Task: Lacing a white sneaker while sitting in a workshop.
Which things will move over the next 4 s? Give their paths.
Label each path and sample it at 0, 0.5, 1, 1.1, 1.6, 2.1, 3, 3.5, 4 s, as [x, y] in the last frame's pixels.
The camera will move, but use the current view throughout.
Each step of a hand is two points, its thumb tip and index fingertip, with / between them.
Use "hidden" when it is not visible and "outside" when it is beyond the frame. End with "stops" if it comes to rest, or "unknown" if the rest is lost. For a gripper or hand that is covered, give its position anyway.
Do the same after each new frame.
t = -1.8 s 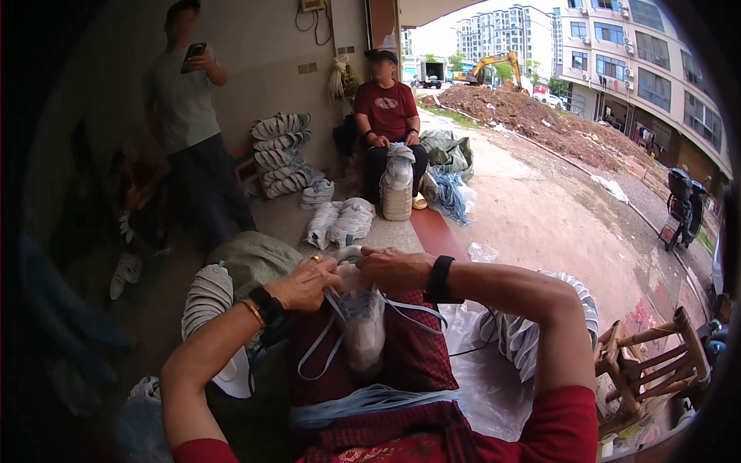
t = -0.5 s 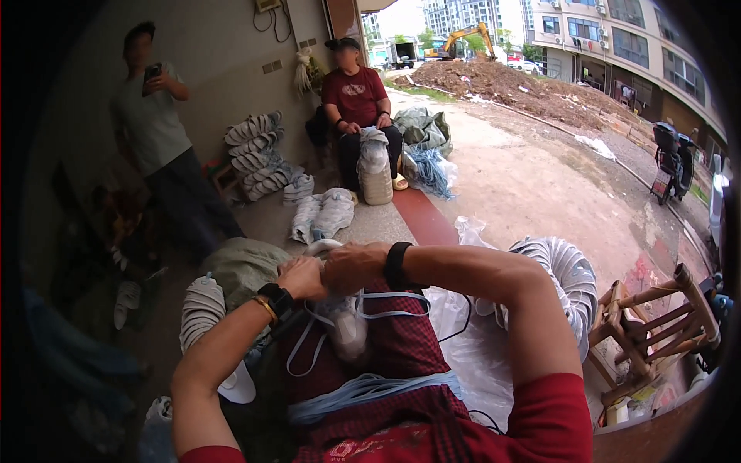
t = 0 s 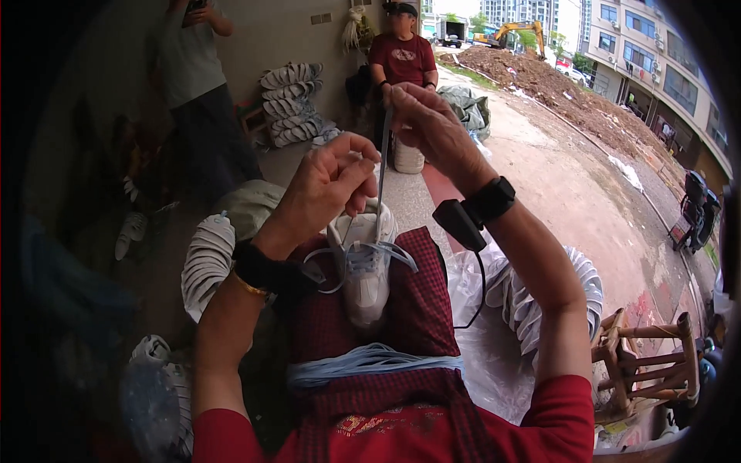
light blue shoelace: [373, 243] [355, 254] [355, 245] [360, 249] [360, 250] [359, 244] [357, 248] stops
left hand: [372, 163]/[376, 161] [353, 149]/[372, 166] [214, 214]/[225, 213] [238, 227]/[247, 230] [327, 253]/[326, 236] [239, 247]/[241, 237] [296, 220]/[302, 214] [327, 256]/[328, 250] [314, 242]/[317, 240]
right hand: [399, 90]/[386, 104] [369, 217]/[368, 219] [475, 172]/[463, 185] [462, 196]/[453, 208] [398, 234]/[401, 231] [480, 198]/[481, 195] [392, 227]/[393, 227] [386, 242]/[391, 238] [391, 239]/[393, 238]

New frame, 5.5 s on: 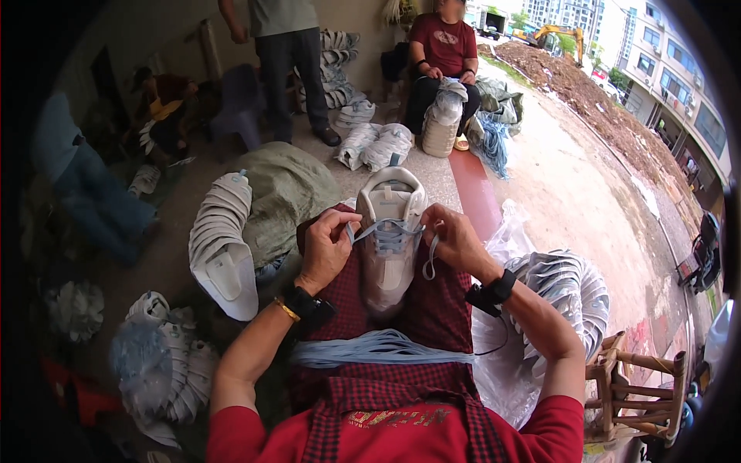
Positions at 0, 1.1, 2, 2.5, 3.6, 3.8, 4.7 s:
left hand: [355, 224]/[360, 219] [350, 199]/[351, 196] [344, 204]/[344, 198] [358, 215]/[359, 208] [368, 214]/[364, 190] [368, 216]/[371, 191] [371, 218]/[370, 212]
right hand: [428, 236]/[426, 226] [547, 246]/[546, 232] [488, 221]/[490, 218] [581, 235]/[581, 235] [433, 213]/[432, 210] [431, 216]/[429, 210] [410, 221]/[407, 215]

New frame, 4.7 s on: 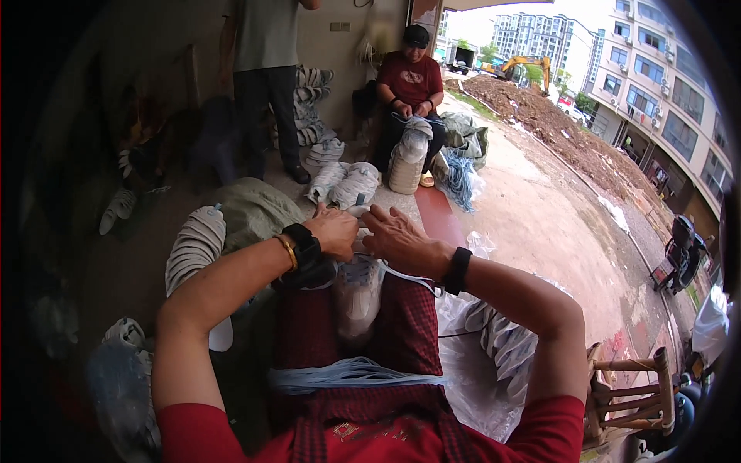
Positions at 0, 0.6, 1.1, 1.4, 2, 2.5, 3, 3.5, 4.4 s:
light blue shoelace: [368, 264] [359, 264] [355, 263] [352, 260] [357, 253] [353, 253] [355, 251] [353, 254] [364, 256]
left hand: [339, 251]/[339, 246] [359, 216]/[361, 217] [335, 200]/[347, 213] [304, 194]/[319, 204] [239, 237]/[232, 230] [310, 250]/[315, 239] [228, 247]/[229, 239] [279, 226]/[286, 219] [356, 237]/[359, 234]
right hand: [376, 253]/[373, 248] [366, 226]/[376, 228] [358, 225]/[359, 221] [360, 228]/[358, 237] [446, 239]/[453, 233] [406, 244]/[401, 237] [474, 228]/[473, 225] [406, 244]/[403, 241] [379, 241]/[375, 227]

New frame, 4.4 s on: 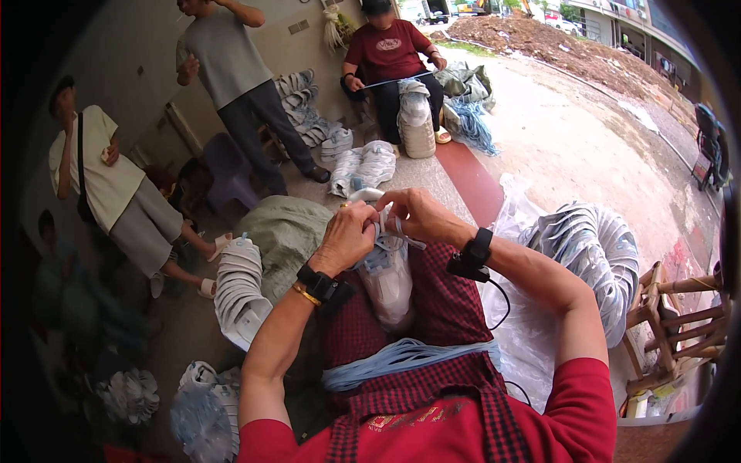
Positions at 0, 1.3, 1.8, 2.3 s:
light blue shoelace: [386, 240] [380, 254] [384, 251] [384, 247]
left hand: [368, 224]/[370, 221] [346, 239]/[343, 241] [353, 245]/[346, 244] [353, 231]/[350, 231]
right hand: [391, 221]/[383, 208] [366, 225]/[355, 221] stops

